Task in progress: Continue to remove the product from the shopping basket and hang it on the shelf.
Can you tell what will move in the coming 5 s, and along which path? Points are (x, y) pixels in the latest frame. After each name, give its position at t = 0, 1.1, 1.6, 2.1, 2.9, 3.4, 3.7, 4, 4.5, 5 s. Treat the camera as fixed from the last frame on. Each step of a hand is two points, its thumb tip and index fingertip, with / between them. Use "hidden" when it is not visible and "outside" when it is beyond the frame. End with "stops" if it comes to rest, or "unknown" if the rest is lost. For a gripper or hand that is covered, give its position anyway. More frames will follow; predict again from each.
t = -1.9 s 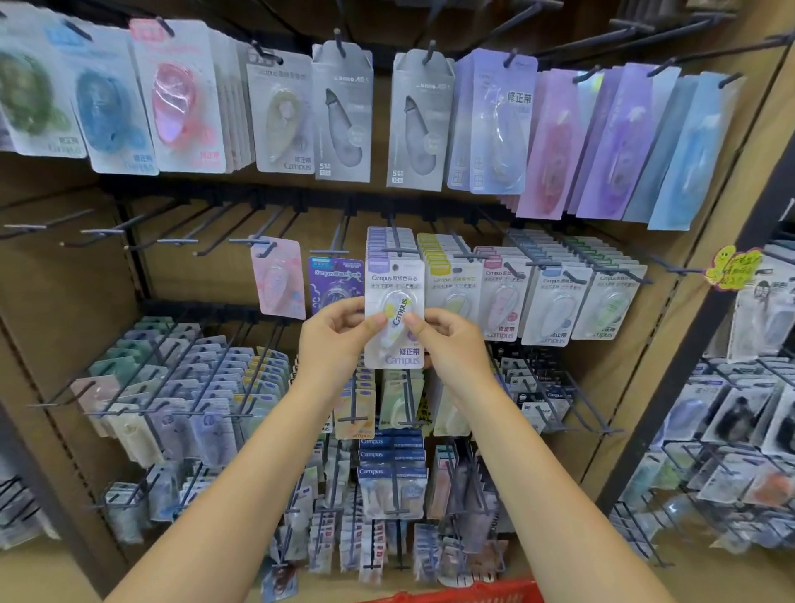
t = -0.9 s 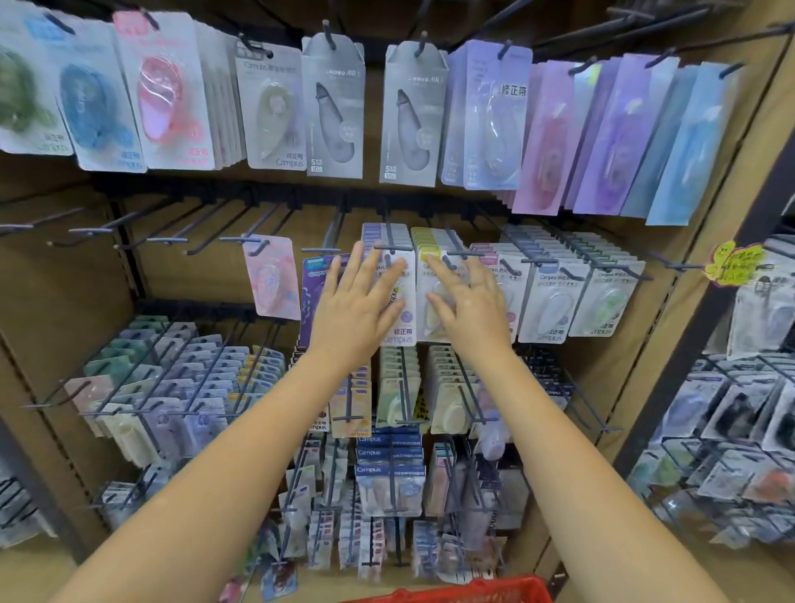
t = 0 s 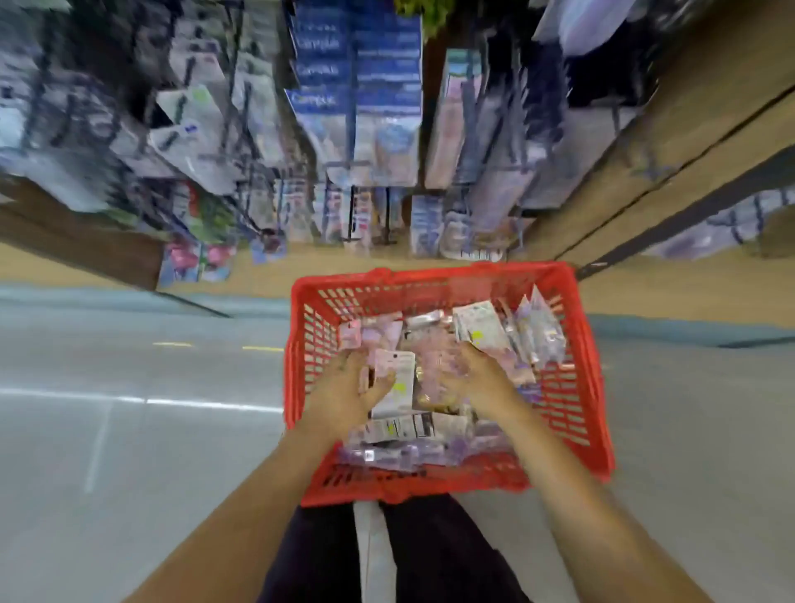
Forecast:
white Campus correction tape pack with yellow label: hidden (448, 427) (443, 407) (442, 362) (419, 367) (437, 358) (432, 360) (433, 356) (449, 354) (457, 352)
purple correction tape pack with white back: (394, 380) (394, 380) (397, 394) (398, 380) (400, 391) (404, 379) (408, 385) (418, 386) (433, 388) (450, 396)
light blue correction tape pack with printed back: (400, 428) (401, 400) (398, 358) (400, 333) (402, 326) (406, 343) (400, 351) (400, 359) (400, 368) (408, 370)
left hand: (399, 374)/(369, 352) (394, 401)/(369, 366) (383, 393)/(354, 359) (390, 361)/(375, 343) (395, 348)/(374, 314) (390, 378)/(383, 373) (411, 372)/(393, 366) (418, 389)/(407, 360) (433, 379)/(414, 355) (429, 373)/(425, 356)
right hand: (433, 377)/(444, 351) (416, 399)/(429, 401) (430, 388)/(436, 368) (448, 361)/(448, 369) (431, 365)/(441, 359) (443, 356)/(452, 359) (437, 357)/(448, 359) (438, 352)/(445, 351) (457, 357)/(457, 351) (463, 356)/(465, 345)

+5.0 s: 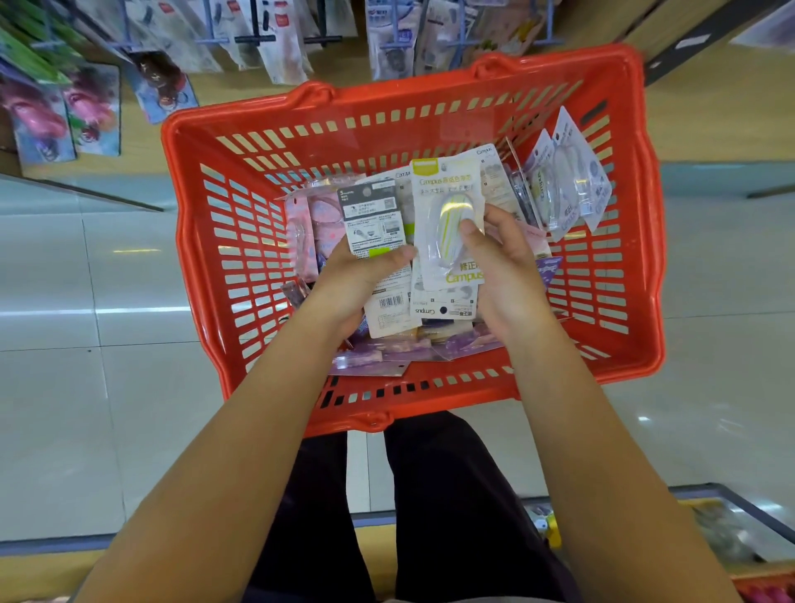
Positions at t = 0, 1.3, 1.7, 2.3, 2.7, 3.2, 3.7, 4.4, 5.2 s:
white Campus correction tape pack with yellow label: (448, 223) (435, 237) (419, 236) (400, 133) hidden hidden hidden hidden hidden
pink and yellow correction tape pack: (537, 240) (511, 251) (523, 247) (508, 162) hidden hidden hidden hidden hidden
purple correction tape pack with white back: (488, 174) (468, 209) (453, 204) (455, 22) hidden hidden hidden hidden hidden
purple correction tape pack with white back: (443, 301) (424, 308) (409, 305) (410, 283) hidden hidden hidden hidden hidden
light blue correction tape pack with printed back: (379, 255) (392, 211) (376, 208) (344, 117) hidden hidden hidden hidden hidden
left hand: (410, 256)/(403, 233) (459, 250)/(448, 234) (449, 251)/(432, 227) (465, 169)/(445, 127) unknown
right hand: (459, 227)/(460, 211) (509, 236)/(531, 206) (516, 230)/(526, 229) (504, 80)/(489, 81) unknown

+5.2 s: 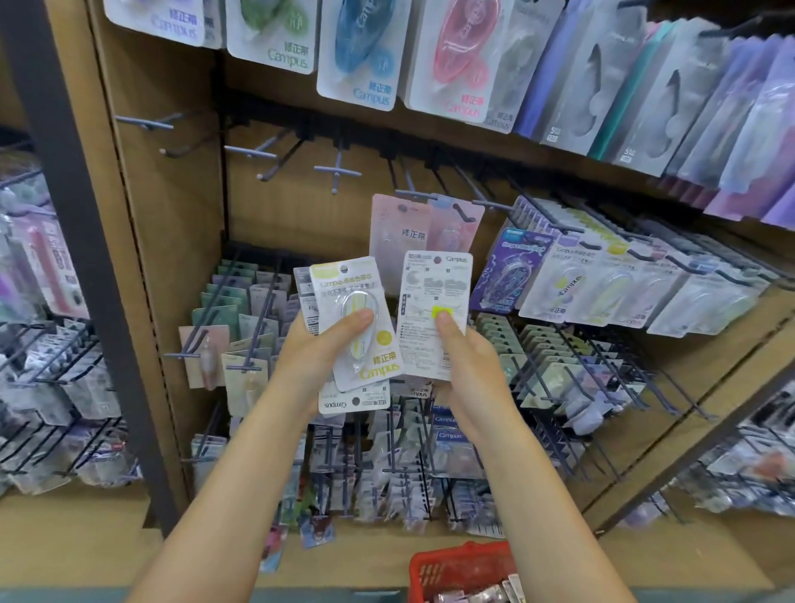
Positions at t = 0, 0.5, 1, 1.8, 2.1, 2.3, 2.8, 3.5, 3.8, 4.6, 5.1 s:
white Campus correction tape pack with yellow label: (355, 323) (391, 327) (377, 327) (457, 317) (471, 321) (478, 325) (478, 320) (557, 346) (624, 325) (636, 286) (636, 289)
purple correction tape pack with white back: (434, 315) (432, 323) (431, 335) (544, 291) (541, 289) (540, 284) (530, 278) (538, 265) stops
purple correction tape pack with white back: (355, 397) (387, 404) (382, 404) (442, 389) (463, 391) (472, 397) (474, 393) (544, 416) (560, 361) (599, 342) (631, 350)
light blue correction tape pack with printed back: (306, 302) (342, 302) (334, 300) (420, 286) (435, 292) (441, 297) (440, 293) (529, 319) (536, 313) (563, 321) (557, 352)
left hand: (373, 314)/(366, 292) (410, 323)/(399, 297) (407, 319)/(396, 296) (477, 314)/(467, 287) (492, 316)/(484, 290) (506, 320)/(488, 292) (499, 316)/(488, 290) (592, 334)/(568, 319) (571, 338)/(574, 325) (613, 328)/(588, 314) (572, 343)/(573, 325)
right hand: (435, 313)/(418, 310) (436, 309)/(413, 310) (430, 314)/(446, 321) (544, 286)/(535, 286) (540, 285)/(530, 285) (540, 277)/(529, 279) (527, 272)/(528, 285) (575, 351)/(558, 344) (638, 333)/(629, 331) (650, 325)/(632, 330) (633, 341)/(629, 331)

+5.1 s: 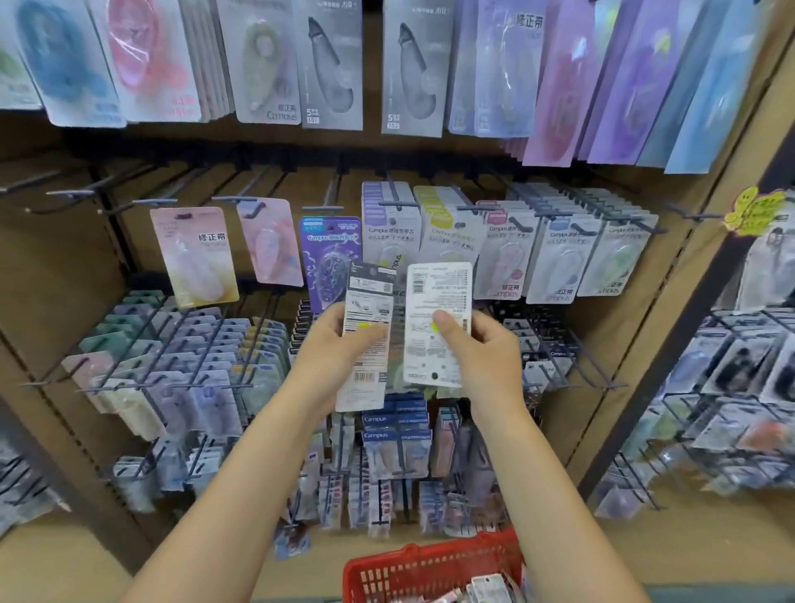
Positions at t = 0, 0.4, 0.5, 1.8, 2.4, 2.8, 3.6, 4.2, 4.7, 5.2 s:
purple correction tape pack with white back: (437, 323) (404, 322) (404, 319) (403, 316) (340, 291) (342, 271) (339, 261) (328, 251) stops
light blue correction tape pack with printed back: (366, 336) (361, 335) (356, 334) (310, 322) (279, 307) (263, 322) (251, 323) (297, 317) (336, 261) (618, 132)
left hand: (383, 324)/(382, 305) (375, 317)/(381, 301) (370, 317)/(375, 301) (347, 295)/(330, 282) (316, 294)/(307, 275) (275, 308)/(276, 298) (265, 314)/(268, 299) (333, 318)/(314, 276) (318, 252)/(340, 253) (616, 144)/(590, 130)
right hand: (437, 314)/(434, 304) (415, 299)/(390, 310) (423, 302)/(388, 302) (418, 316)/(419, 302) (337, 278)/(338, 279) (340, 265)/(339, 265) (338, 270)/(351, 273) (321, 313)/(327, 299) (345, 280)/(366, 267) (597, 178)/(655, 127)

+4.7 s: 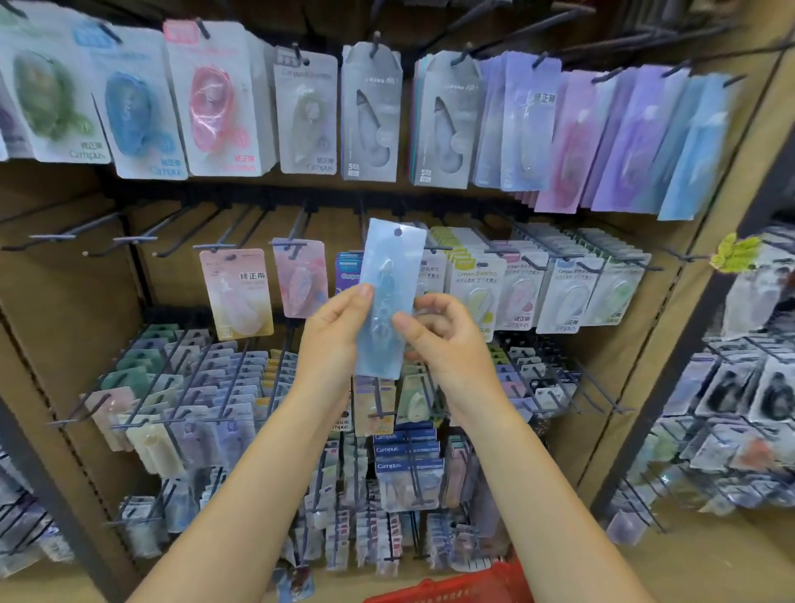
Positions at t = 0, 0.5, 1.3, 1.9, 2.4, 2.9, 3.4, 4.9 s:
light blue correction tape pack with printed back: (388, 300) (633, 194) (744, 144) (687, 145) (747, 150) hidden hidden hidden
left hand: (366, 290)/(387, 292) (629, 201)/(606, 189) (723, 134)/(690, 67) (699, 146)/(683, 83) (684, 201)/(654, 163) (487, 570)/(473, 559) outside outside
right hand: (393, 316)/(409, 304) (614, 229)/(661, 190) (735, 164)/(750, 133) (672, 166)/(684, 141) (750, 214)/(754, 189) (536, 553)/(536, 551) outside outside

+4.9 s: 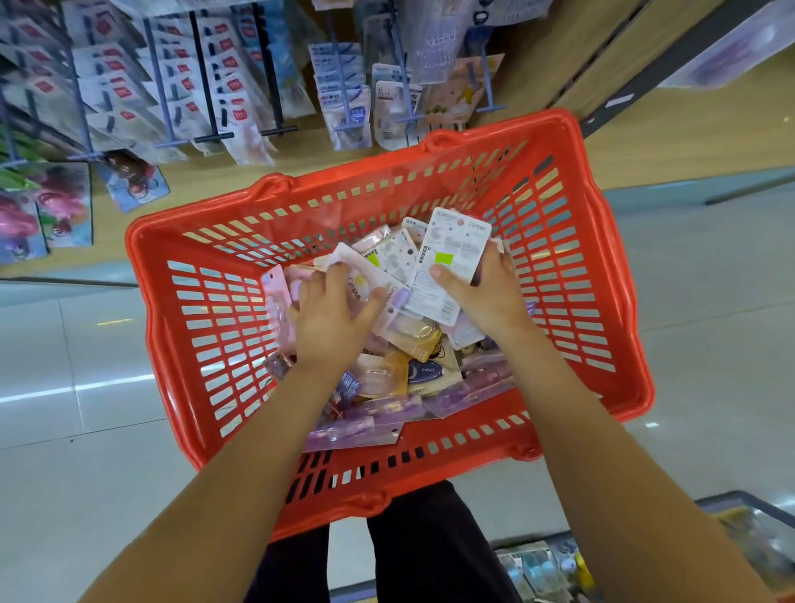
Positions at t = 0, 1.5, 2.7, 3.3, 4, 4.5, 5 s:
white correction tape pack with lilac corner: (370, 286) (373, 304) (370, 307) (349, 296) (347, 290) stops
white-backed Campus packs with green price stickers: (448, 265) (449, 276) (422, 289) (420, 280) (407, 291) (403, 287) (399, 286)
left hand: (379, 289)/(347, 271) (372, 295)/(335, 258) (399, 305)/(396, 276) (371, 288)/(365, 264) (383, 282)/(372, 257) (381, 288)/(367, 263) (360, 255)/(361, 242)
right hand: (430, 267)/(465, 242) (431, 269)/(475, 244) (404, 274)/(418, 268) (436, 267)/(434, 276) (425, 272)/(415, 276) (421, 268)/(412, 270) (413, 269)/(406, 273)

